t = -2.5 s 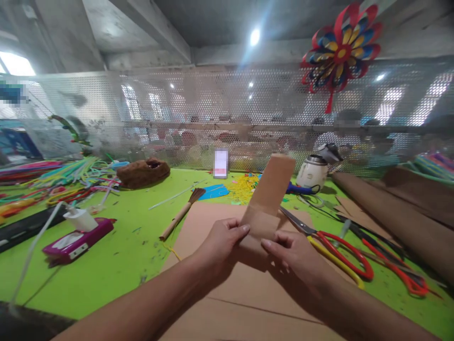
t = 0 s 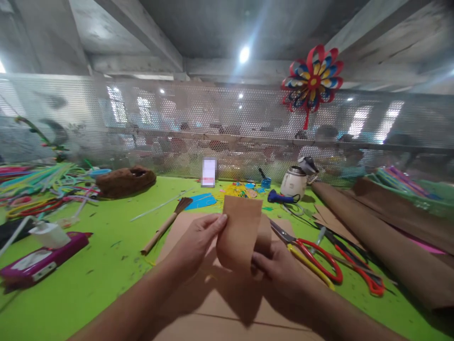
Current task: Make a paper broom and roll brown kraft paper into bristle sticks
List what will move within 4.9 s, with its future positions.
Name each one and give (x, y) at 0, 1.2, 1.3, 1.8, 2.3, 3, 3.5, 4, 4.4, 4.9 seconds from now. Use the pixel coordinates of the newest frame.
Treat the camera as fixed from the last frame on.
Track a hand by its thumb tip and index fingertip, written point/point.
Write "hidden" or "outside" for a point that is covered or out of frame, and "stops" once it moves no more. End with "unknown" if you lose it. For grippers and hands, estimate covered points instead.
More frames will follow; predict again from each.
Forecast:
brown kraft paper strip: (240, 233) (252, 253) (254, 255) (256, 274) (255, 277) (256, 280) (263, 270) (255, 273) (253, 270) (251, 274)
left hand: (231, 220)/(241, 227) (240, 246)/(243, 215) (241, 248)/(245, 216) (247, 250)/(255, 243) (248, 247)/(245, 255) (252, 251)/(250, 255) (265, 272)/(263, 262) (242, 277)/(245, 267) outside/(266, 308) outside/(258, 311)
right hand: (247, 255)/(244, 259) (266, 248)/(253, 232) (266, 246)/(257, 239) (268, 245)/(267, 253) (266, 246)/(266, 254) (267, 241)/(267, 254) (276, 219)/(273, 225) (263, 235)/(265, 244) (264, 238)/(266, 243) (264, 239)/(267, 242)

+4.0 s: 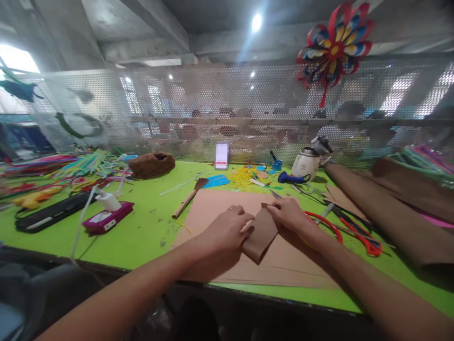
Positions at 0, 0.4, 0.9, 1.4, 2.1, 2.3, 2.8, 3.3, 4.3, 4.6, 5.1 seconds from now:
brown kraft paper strip: (261, 234) (260, 231) (258, 235) (255, 236) (255, 235) (255, 234) (254, 237) (255, 231) (240, 213) (237, 220) (239, 217)
left hand: (250, 234)/(253, 228) (275, 305)/(269, 254) (277, 323)/(262, 255) (273, 315)/(258, 258) (268, 308)/(257, 265) (270, 321)/(258, 265) (269, 334)/(258, 270) (254, 309)/(245, 262) (242, 191)/(251, 198) (240, 196)/(247, 199) (241, 198)/(248, 203)
right hand: (270, 207)/(271, 215) (271, 209)/(272, 214) (271, 210)/(274, 213) (270, 210)/(274, 212) (270, 216)/(272, 209) (270, 215)/(271, 209) (267, 215)/(270, 211) (271, 200)/(272, 207) (237, 247)/(233, 243) (272, 201)/(269, 203) (260, 204)/(266, 214)

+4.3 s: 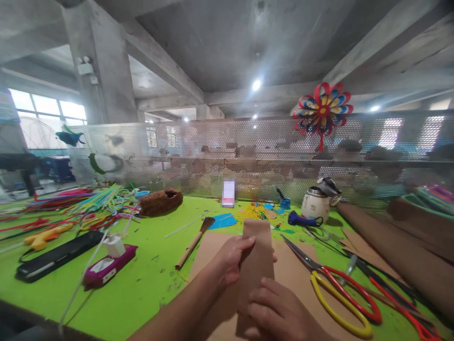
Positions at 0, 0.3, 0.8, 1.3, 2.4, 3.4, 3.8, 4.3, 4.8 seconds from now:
brown kraft paper strip: (256, 268) (252, 276) (254, 273) (253, 275) (269, 288) (261, 296) (275, 264) (267, 245) (264, 243)
left hand: (256, 239)/(266, 247) (254, 244)/(262, 248) (255, 248)/(263, 253) (255, 248)/(262, 255) (269, 274)/(277, 278) (273, 273)/(275, 283) (264, 273)/(262, 271) (250, 237)/(249, 233) (243, 231)/(241, 226)
right hand: (255, 319)/(250, 312) (290, 254)/(287, 256) (277, 256)/(285, 269) (275, 257)/(281, 273) (281, 252)/(282, 265) (283, 249)/(287, 263) (295, 239)/(296, 246) (293, 242)/(295, 249) (289, 243)/(296, 258)

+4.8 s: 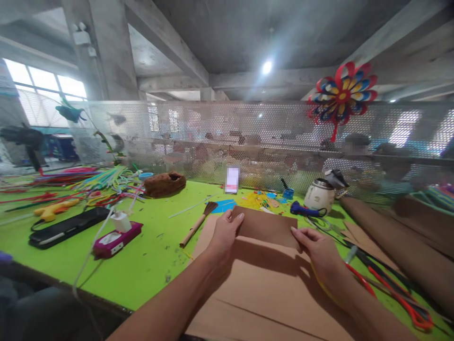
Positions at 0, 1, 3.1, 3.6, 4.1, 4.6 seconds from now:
brown kraft paper strip: (266, 227) (260, 224) (235, 202) (241, 205) (242, 207) (249, 208)
large scissors with red and yellow handles: (349, 271) (349, 271) (283, 273) (274, 267) (273, 262) (279, 264)
left hand: (247, 214)/(244, 210) (261, 224)/(272, 225) (225, 201)/(235, 197) (230, 202)/(239, 198) (236, 207)/(251, 207) (238, 207)/(251, 207)
right hand: (292, 229)/(297, 243) (288, 230)/(291, 241) (291, 268)/(279, 282) (291, 259)/(263, 271) (299, 261)/(263, 261) unknown

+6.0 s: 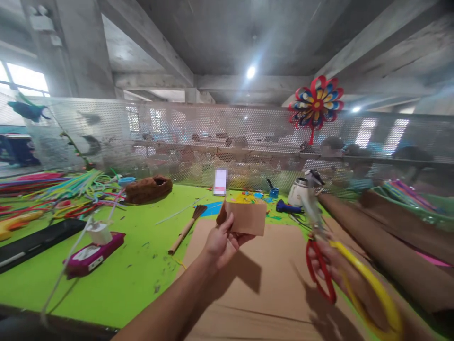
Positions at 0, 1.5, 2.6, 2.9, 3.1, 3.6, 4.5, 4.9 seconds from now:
brown kraft paper strip: (244, 218) (260, 236) (258, 234) (258, 234) (256, 234) (256, 237) (261, 242) (258, 237)
large scissors with red and yellow handles: (324, 241) (310, 247) stops
left hand: (235, 215)/(239, 209) (258, 235)/(268, 229) (258, 228)/(274, 232) (256, 227)/(273, 237) (254, 227)/(269, 238) (255, 227)/(260, 228) (256, 230)/(256, 246) (250, 227)/(252, 240)
right hand: (315, 245)/(310, 240) (266, 248)/(256, 244) (260, 242)/(258, 242) (262, 239)/(258, 238) (260, 240)/(256, 245) (259, 247)/(252, 238) (265, 239)/(258, 246) (271, 231)/(266, 249)

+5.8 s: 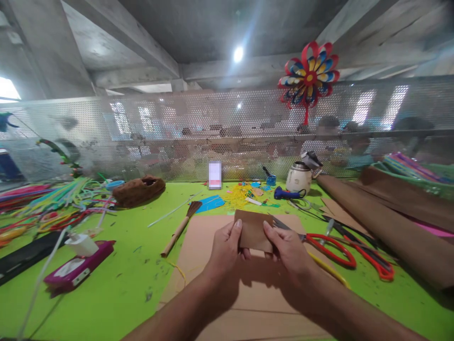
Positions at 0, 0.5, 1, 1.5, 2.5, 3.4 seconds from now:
brown kraft paper strip: (254, 231) (249, 229) (250, 227) (239, 219) (217, 208) (220, 208)
large scissors with red and yellow handles: (306, 240) (306, 240) (306, 240) (303, 243) hidden (267, 272)
left hand: (244, 222)/(249, 239) (238, 221)/(244, 239) (245, 222)/(249, 229) (233, 218)/(234, 219) (210, 212)/(213, 209) (212, 212)/(214, 210)
right hand: (263, 225)/(266, 250) (261, 231)/(270, 252) (262, 230)/(265, 247) (287, 230)/(293, 238) unknown

